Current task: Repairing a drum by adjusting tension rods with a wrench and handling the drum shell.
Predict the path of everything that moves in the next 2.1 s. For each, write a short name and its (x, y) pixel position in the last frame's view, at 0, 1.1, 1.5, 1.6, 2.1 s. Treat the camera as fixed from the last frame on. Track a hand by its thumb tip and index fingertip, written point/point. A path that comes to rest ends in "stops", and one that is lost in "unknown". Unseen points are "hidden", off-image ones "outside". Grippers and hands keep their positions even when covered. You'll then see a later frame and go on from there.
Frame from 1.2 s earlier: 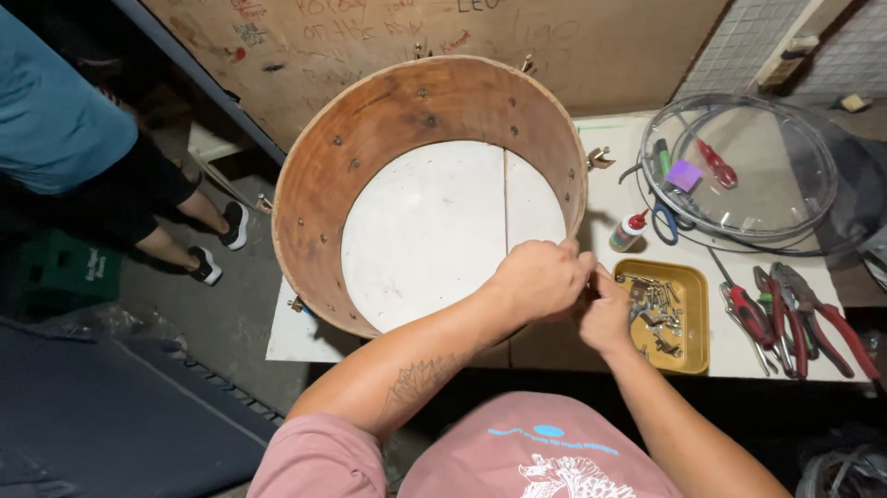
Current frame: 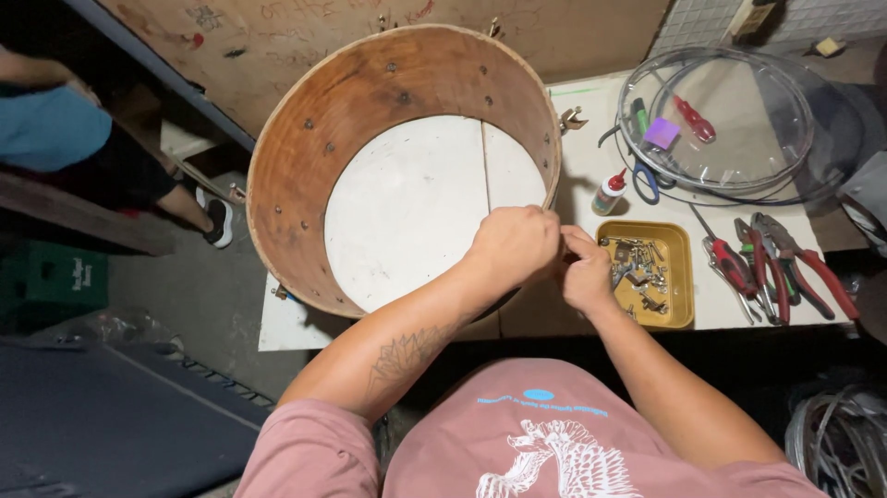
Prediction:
right hand: (539, 259)/(546, 254) (541, 256)/(555, 257) (540, 256)/(550, 254) (541, 255)/(550, 255) (559, 260)/(550, 248)

